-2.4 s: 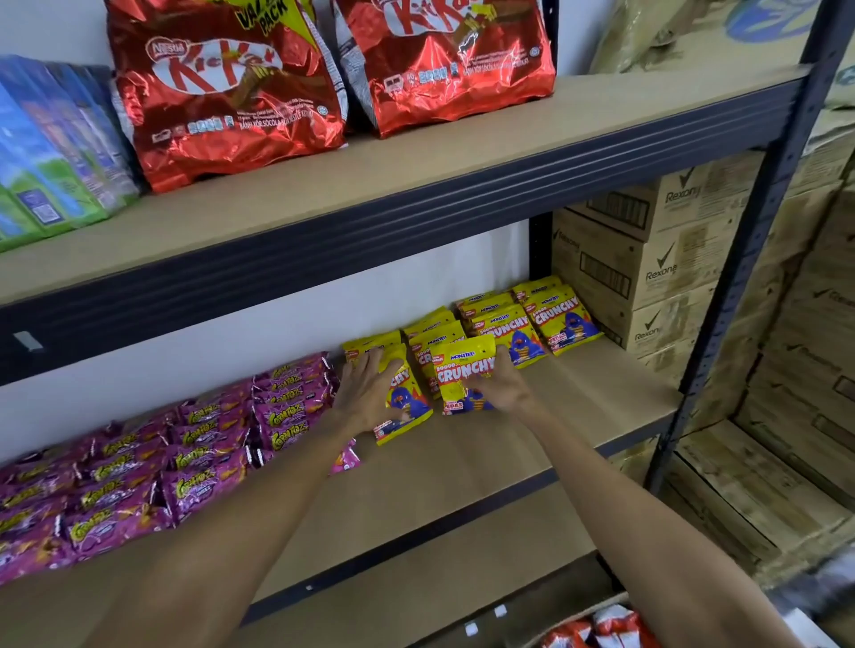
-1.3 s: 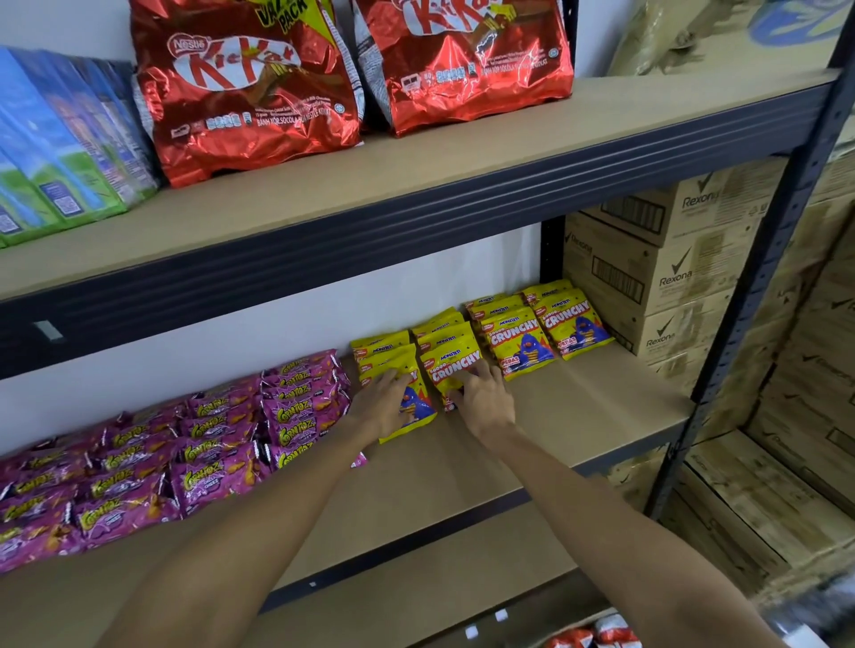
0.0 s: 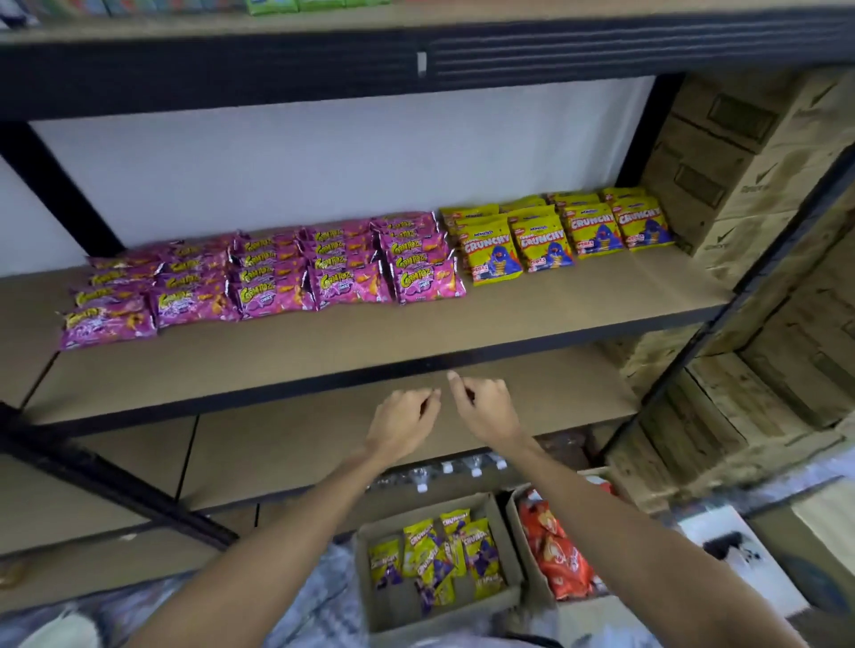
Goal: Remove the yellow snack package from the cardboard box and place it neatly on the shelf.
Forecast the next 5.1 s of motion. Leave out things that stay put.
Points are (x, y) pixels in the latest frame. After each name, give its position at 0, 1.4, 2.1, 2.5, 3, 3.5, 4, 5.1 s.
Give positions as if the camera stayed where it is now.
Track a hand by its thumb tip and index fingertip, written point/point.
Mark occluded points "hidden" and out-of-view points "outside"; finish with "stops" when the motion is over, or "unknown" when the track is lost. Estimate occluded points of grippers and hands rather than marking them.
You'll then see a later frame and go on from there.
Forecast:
yellow Crunchy snack packet: (386, 562) (386, 562) (388, 562) (401, 580) (410, 574) (416, 559) (425, 524) (536, 293)
yellow Crunchy snack packet: (433, 562) (433, 562) (425, 559) (430, 570) (441, 569) (457, 555) (488, 520) (605, 295)
left hand: (436, 391)/(426, 421) (407, 574)/(404, 596) (392, 569)/(385, 573) (400, 585)/(385, 572) (412, 577)/(406, 576) (421, 565)/(416, 559) (429, 528)/(423, 525) (540, 290)/(530, 282)
right hand: (453, 374)/(471, 409) (450, 562)/(460, 579) (424, 569)/(439, 549) (432, 576)/(449, 558) (449, 568)/(452, 559) (465, 545)/(469, 549) (483, 514)/(504, 497) (608, 294)/(619, 288)

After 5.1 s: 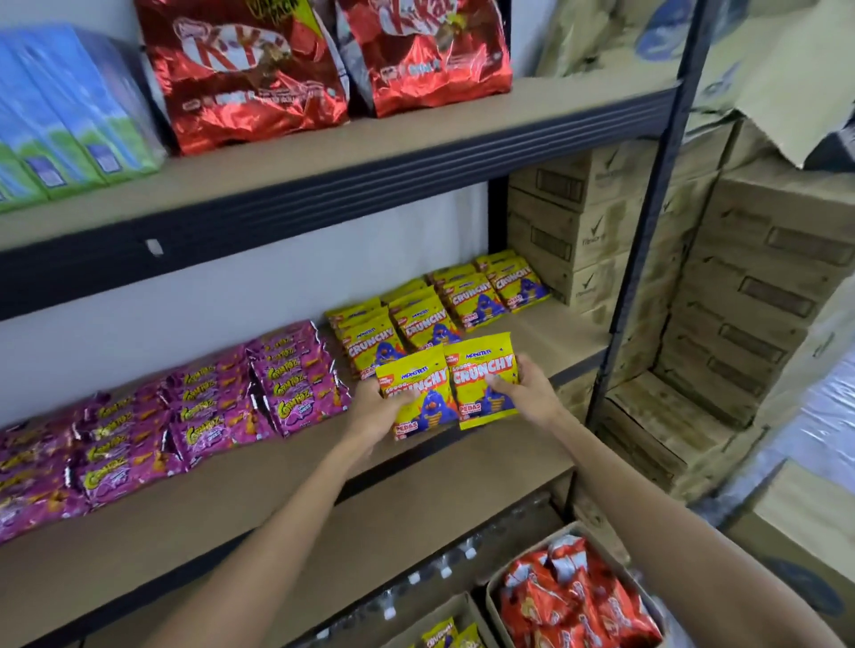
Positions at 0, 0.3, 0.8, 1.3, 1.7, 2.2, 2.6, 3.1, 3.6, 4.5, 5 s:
yellow Crunchy snack packet: (417, 393) (445, 347) (472, 306) (482, 302) (487, 307) (491, 306) (488, 306) (489, 307) (490, 305) (482, 311) (482, 311)
yellow Crunchy snack packet: (482, 379) (505, 337) (538, 298) (541, 300) (539, 300) (537, 291) (524, 293) stops
left hand: (418, 391)/(408, 383) (446, 346)/(438, 340) (478, 305)/(463, 302) (486, 302)/(463, 288) (486, 304)/(461, 281) (502, 316)/(473, 294) (500, 318)/(471, 303) (501, 317)/(477, 297) (499, 315)/(481, 299) (423, 365)/(418, 389) (338, 498)/(337, 532)
right hand: (485, 378)/(497, 365) (511, 331)/(520, 322) (543, 292)/(548, 288) (550, 292)/(553, 288) (546, 292)/(551, 287) (542, 285)/(552, 275) (533, 285)/(544, 279) (528, 298)/(536, 291) (530, 303)/(533, 297) (452, 346)/(460, 363) (363, 485)/(377, 509)

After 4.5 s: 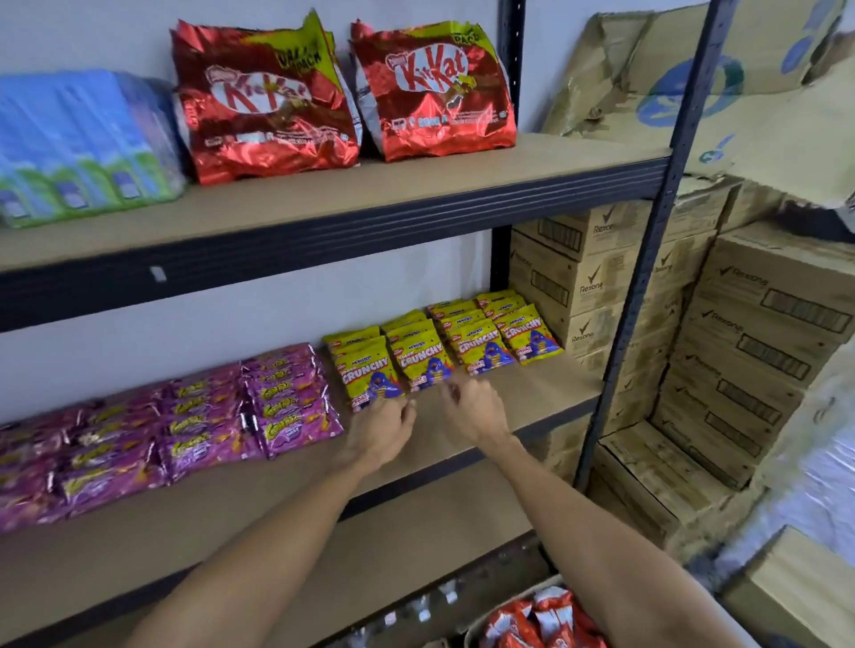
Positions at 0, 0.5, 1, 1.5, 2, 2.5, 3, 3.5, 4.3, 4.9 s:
left hand: (412, 398)/(406, 422) (313, 528)/(309, 564) outside outside outside outside outside outside outside outside
right hand: (442, 381)/(449, 399) (341, 516)/(352, 543) outside outside outside outside outside outside outside outside

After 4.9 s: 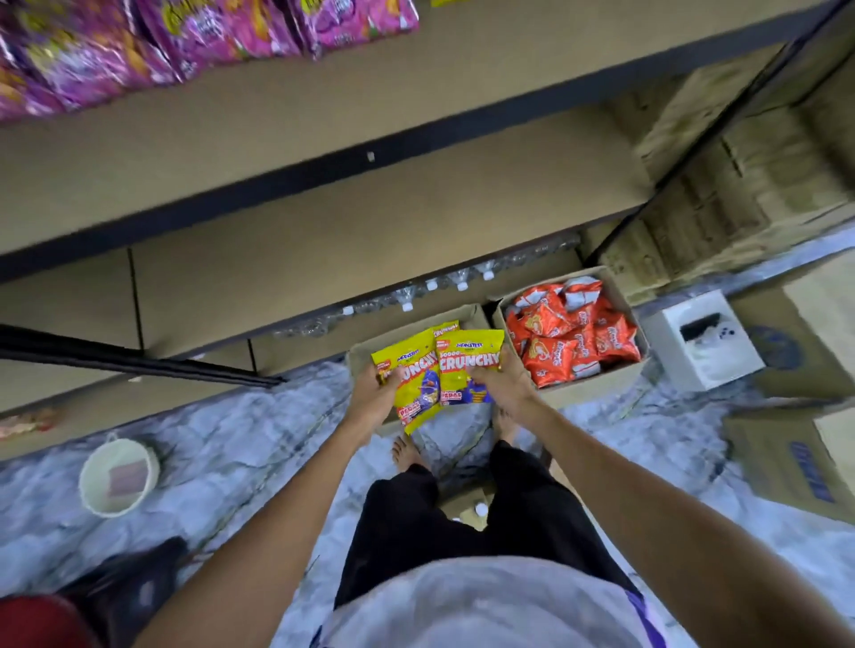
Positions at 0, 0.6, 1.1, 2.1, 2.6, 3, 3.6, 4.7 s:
yellow Crunchy snack packet: (412, 378) (411, 320) (437, 173) outside outside outside outside outside
yellow Crunchy snack packet: (468, 365) (489, 312) (538, 165) outside outside outside outside outside
left hand: (405, 366)/(405, 359) (401, 304)/(403, 311) (421, 142)/(426, 142) outside outside outside outside (474, 26)/(465, 44)
right hand: (467, 369)/(474, 354) (487, 312)/(498, 294) (533, 172)/(551, 151) outside outside outside outside outside/(517, 37)

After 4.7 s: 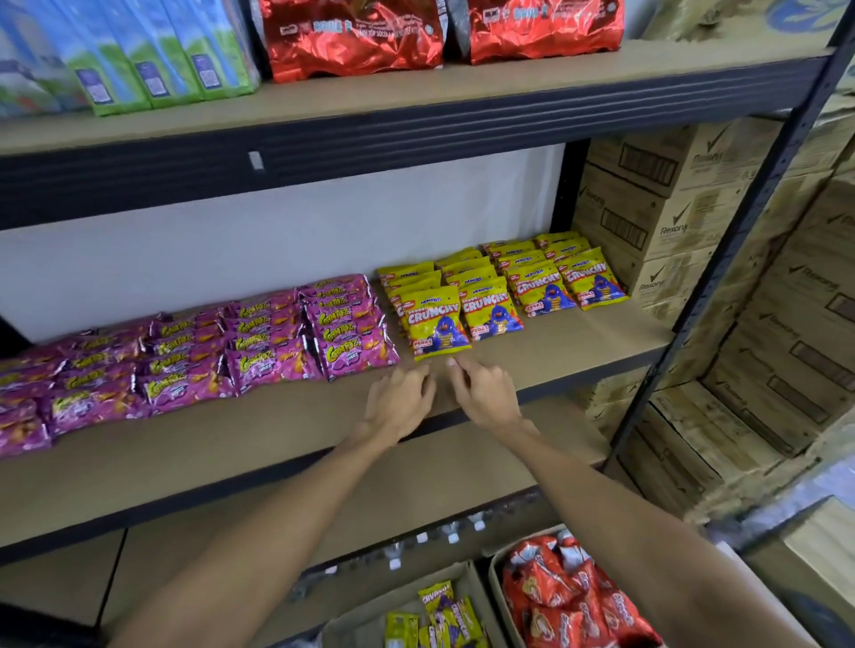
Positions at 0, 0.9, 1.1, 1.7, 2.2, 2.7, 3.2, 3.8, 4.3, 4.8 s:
yellow Crunchy snack packet: (401, 631) (401, 631) (401, 631) (401, 631) (401, 631) (406, 634) (406, 643) (392, 644) (399, 641) outside
left hand: (430, 374)/(427, 379) (382, 623)/outside (382, 643)/outside outside outside outside/(404, 628) outside/(401, 644) (389, 645)/(388, 645) (395, 642)/(392, 642) outside
right hand: (454, 362)/(459, 376) (422, 620)/outside outside (459, 643)/outside (457, 637)/outside (444, 641)/outside (445, 637)/outside (441, 640)/(451, 635) (446, 645)/(447, 643) outside/(466, 635)

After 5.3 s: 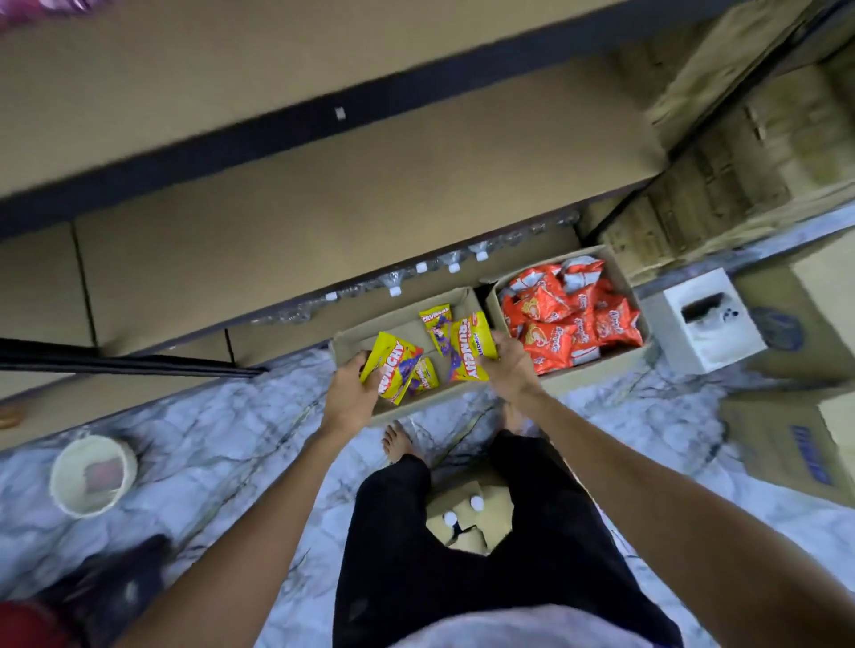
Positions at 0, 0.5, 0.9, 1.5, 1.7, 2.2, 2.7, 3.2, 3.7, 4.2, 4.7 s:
yellow Crunchy snack packet: (393, 366) (400, 310) (413, 173) outside outside outside outside outside outside outside outside
yellow Crunchy snack packet: (469, 347) (509, 311) (565, 188) outside outside outside outside outside outside outside outside
left hand: (379, 370)/(380, 367) (383, 309)/(386, 313) (397, 163)/(399, 149) outside outside outside outside outside outside outside outside
right hand: (481, 359)/(489, 336) (527, 312)/(516, 299) (597, 193)/(576, 170) outside outside outside outside outside outside outside outside

